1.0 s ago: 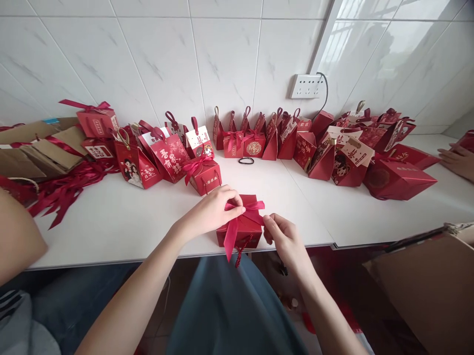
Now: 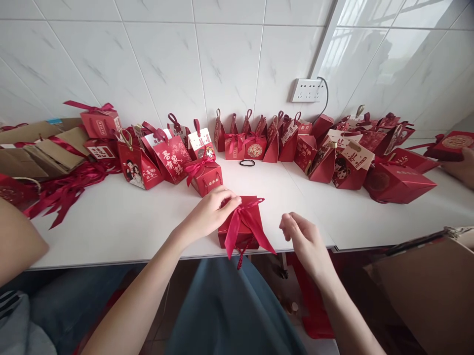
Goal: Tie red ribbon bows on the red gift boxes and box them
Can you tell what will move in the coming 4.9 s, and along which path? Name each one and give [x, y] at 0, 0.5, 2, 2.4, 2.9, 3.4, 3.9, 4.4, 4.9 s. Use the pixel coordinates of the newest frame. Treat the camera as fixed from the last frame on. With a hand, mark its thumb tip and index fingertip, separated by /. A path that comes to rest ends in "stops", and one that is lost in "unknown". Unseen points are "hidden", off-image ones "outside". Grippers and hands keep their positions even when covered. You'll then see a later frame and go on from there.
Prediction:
left hand: [241, 199]/[241, 208] [245, 207]/[241, 208] [234, 203]/[230, 209] [227, 201]/[223, 211] [221, 204]/[220, 216] [219, 202]/[216, 210] [218, 206]/[209, 222] [221, 208]/[214, 222] [225, 204]/[221, 217]
right hand: [280, 218]/[283, 240] [225, 249]/[226, 269] [251, 189]/[271, 208] [252, 202]/[259, 216] [257, 201]/[259, 216] [261, 198]/[265, 218] [253, 201]/[262, 217] [258, 200]/[264, 217] [255, 246]/[259, 195]

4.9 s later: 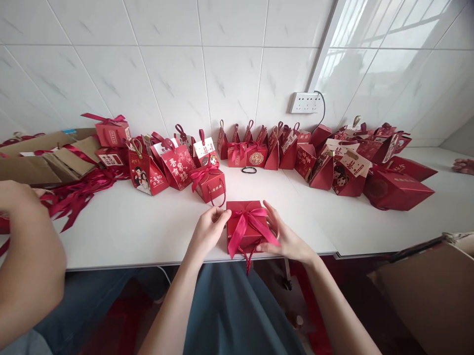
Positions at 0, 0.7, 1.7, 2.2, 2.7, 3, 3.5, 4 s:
red gift box with ribbon and cord handles: [246, 227] [273, 233] [307, 249] [311, 247] [319, 247] [321, 247] [322, 245] [337, 244]
left hand: [229, 209]/[224, 221] [287, 266]/[299, 275] [323, 297]/[349, 316] [328, 298]/[351, 318] [343, 295]/[362, 311] [344, 296]/[363, 313] [345, 291]/[360, 307] [361, 288]/[381, 305]
right hand: [258, 249]/[261, 200] [273, 256]/[309, 202] [300, 271]/[364, 218] [303, 270]/[366, 219] [311, 268]/[374, 219] [311, 269]/[375, 220] [312, 266]/[375, 219] [327, 265]/[397, 224]

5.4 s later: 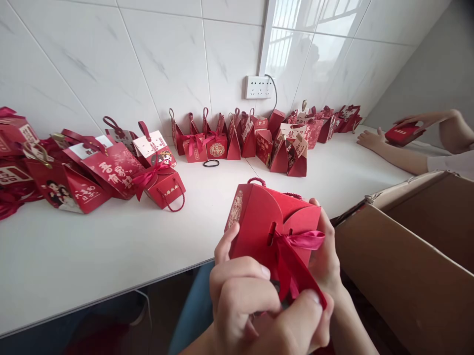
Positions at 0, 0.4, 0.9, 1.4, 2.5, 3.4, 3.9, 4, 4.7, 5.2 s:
red gift box with ribbon and cord handles: [273, 233] [269, 234] [274, 233] outside hidden hidden hidden hidden hidden hidden
red gift box with ribbon and cord handles: [164, 186] [164, 186] [164, 186] [164, 186] [164, 186] [164, 186] [164, 186] [164, 186] [166, 187] [197, 186]
left hand: [291, 279]/[304, 300] [297, 284]/[299, 300] [298, 278]/[307, 293] [311, 213]/[303, 222] [291, 225]/[295, 232] [300, 235]/[293, 235] unknown
right hand: [273, 251]/[306, 201] [267, 256]/[309, 201] [273, 252]/[321, 202] outside unknown

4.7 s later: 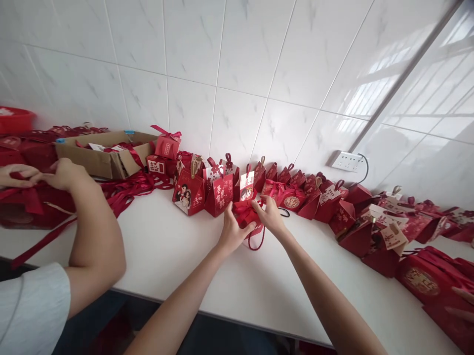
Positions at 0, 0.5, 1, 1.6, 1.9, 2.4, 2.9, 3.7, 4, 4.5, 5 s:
red gift box with ribbon and cord handles: [247, 217] [271, 228] [260, 227] [272, 223] [260, 224] [268, 236] [266, 238] [267, 239] [272, 240] stops
left hand: [254, 223]/[235, 203] [267, 216]/[258, 209] [252, 208]/[246, 215] [264, 218]/[262, 208] [262, 213]/[256, 201] [267, 221]/[267, 210] [268, 223]/[268, 216] [267, 223]/[268, 216] [268, 225]/[269, 217] stops
right hand: [252, 200]/[256, 198] [288, 213]/[284, 216] [311, 214]/[308, 220] [297, 216]/[303, 211] [282, 227]/[278, 216] [292, 224]/[289, 227] [286, 227]/[280, 227] stops

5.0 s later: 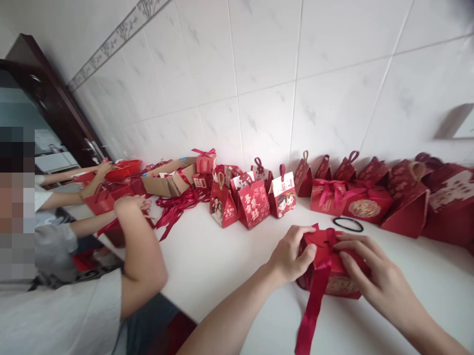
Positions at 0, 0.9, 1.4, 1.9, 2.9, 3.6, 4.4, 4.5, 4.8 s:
red gift box with ribbon and cord handles: [330, 264] [330, 264] [333, 264] [335, 265] [344, 275] [342, 266] [330, 274] stops
left hand: [314, 246]/[315, 231] [311, 245]/[314, 231] [311, 243]/[314, 231] [325, 254]/[318, 239] [330, 251]/[326, 248] [338, 239]/[331, 238] [323, 250]/[324, 251] [326, 251]/[328, 251] [319, 248]/[324, 249]

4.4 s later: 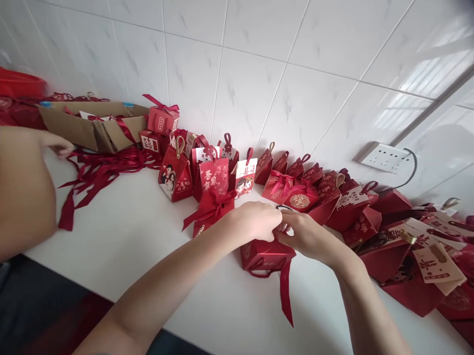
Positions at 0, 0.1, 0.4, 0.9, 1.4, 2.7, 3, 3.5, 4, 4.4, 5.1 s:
red gift box with ribbon and cord handles: [267, 252] [265, 251] [264, 251] [268, 251] [274, 244] [275, 242] [272, 239] [277, 238] [282, 242] [283, 241] [282, 246]
left hand: [267, 233]/[267, 234] [269, 233]/[270, 234] [264, 231]/[267, 232] [263, 227]/[265, 226] [267, 219]/[267, 223] [285, 216]/[280, 221] [273, 213]/[271, 214] [281, 210]/[284, 211] [305, 198]/[303, 201] [304, 186]/[300, 182] [282, 168]/[288, 163]
right hand: [281, 231]/[276, 238] [279, 230]/[274, 237] [280, 233]/[275, 237] [282, 235]/[280, 234] [291, 228]/[291, 232] [295, 220]/[298, 228] [295, 221]/[296, 229] [296, 218]/[292, 225] [288, 222]/[295, 230] [299, 218]/[306, 222] [310, 217]/[306, 223]

